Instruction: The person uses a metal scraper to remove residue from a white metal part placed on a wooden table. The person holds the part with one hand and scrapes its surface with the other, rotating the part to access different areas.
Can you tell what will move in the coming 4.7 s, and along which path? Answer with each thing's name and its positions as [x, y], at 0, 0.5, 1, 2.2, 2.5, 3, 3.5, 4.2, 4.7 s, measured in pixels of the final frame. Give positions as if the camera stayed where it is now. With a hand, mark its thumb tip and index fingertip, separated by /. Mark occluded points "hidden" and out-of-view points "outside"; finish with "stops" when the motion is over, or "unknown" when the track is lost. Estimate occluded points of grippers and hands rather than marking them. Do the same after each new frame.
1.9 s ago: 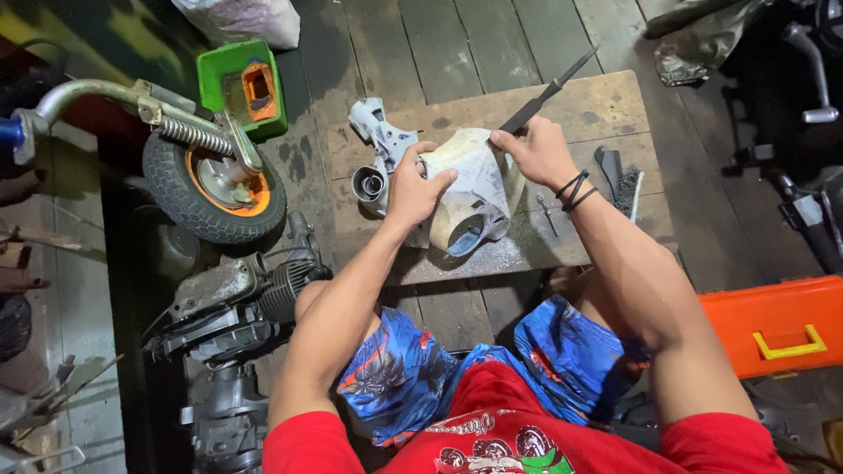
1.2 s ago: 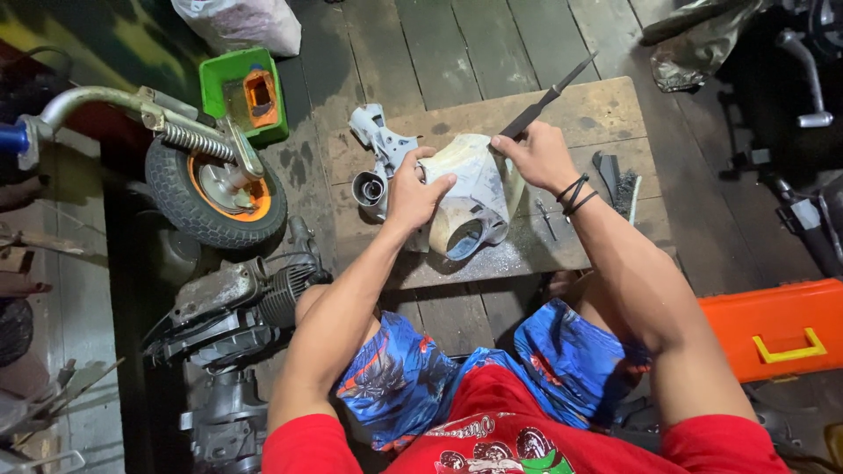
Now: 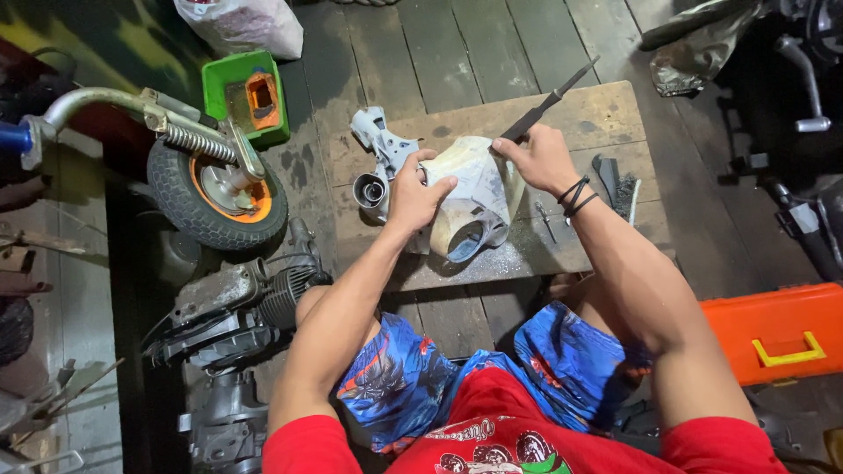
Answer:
right hand: [500, 144]/[505, 143] [495, 153]/[502, 157] [493, 148]/[500, 155] [487, 152]/[496, 157] [486, 160]/[496, 160] [484, 158]/[491, 155] [493, 146]/[498, 144] stops

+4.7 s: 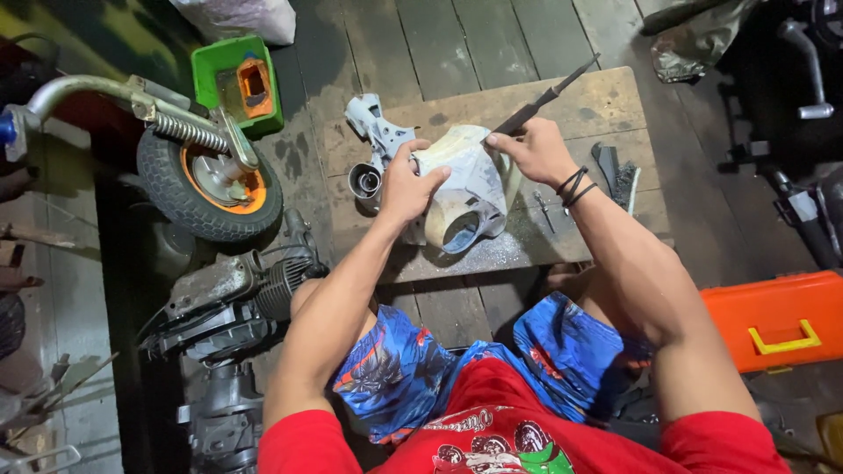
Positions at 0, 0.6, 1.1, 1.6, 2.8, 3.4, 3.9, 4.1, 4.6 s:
long dark metal scraper: [544, 99] [530, 112] [538, 99] [536, 102] stops
right hand: [488, 139]/[494, 139] [479, 155]/[485, 150] [488, 136]/[491, 132] [488, 146]/[492, 148] [480, 151]/[490, 151] [486, 148]/[494, 151] [485, 149]/[490, 151] [479, 148]/[485, 150] [481, 142]/[486, 146]

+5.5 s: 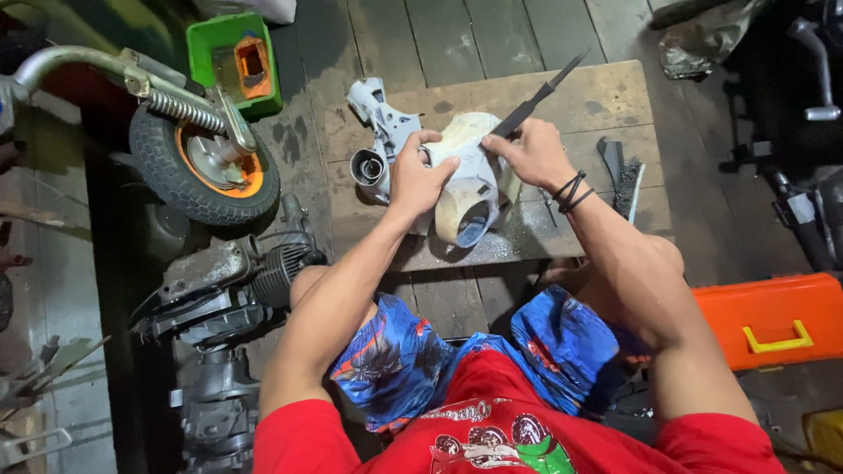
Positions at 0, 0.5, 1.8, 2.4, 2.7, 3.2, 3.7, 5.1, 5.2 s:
long dark metal scraper: [540, 95] [539, 99] [540, 96] [532, 105] [536, 104] [533, 105] [529, 116] [527, 146] [527, 139]
left hand: [455, 162]/[440, 138] [456, 161]/[439, 138] [456, 160]/[440, 138] [453, 162]/[440, 140] [454, 163]/[440, 140] [454, 161]/[440, 139] [456, 161]/[442, 142] [422, 133]/[441, 139] [422, 133]/[440, 139]
right hand: [486, 146]/[496, 147] [490, 146]/[497, 146] [488, 139]/[495, 139] [488, 151]/[494, 152] [489, 151]/[497, 150] [489, 153]/[493, 152] [483, 162]/[489, 159] [505, 125]/[516, 103] [511, 121]/[517, 98]

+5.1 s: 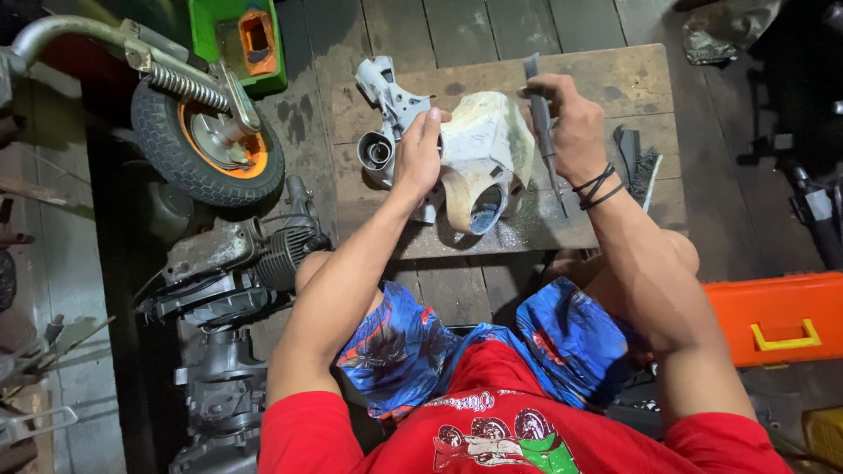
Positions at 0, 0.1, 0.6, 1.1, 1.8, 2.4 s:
long dark metal scraper: [543, 129] [543, 121] [540, 129] [550, 123] [593, 82] [572, 106]
right hand: [521, 105]/[533, 82] [527, 101]/[535, 76] [535, 116]/[524, 96] [535, 129]/[530, 108] [582, 76]/[577, 56] [553, 99]/[556, 78]

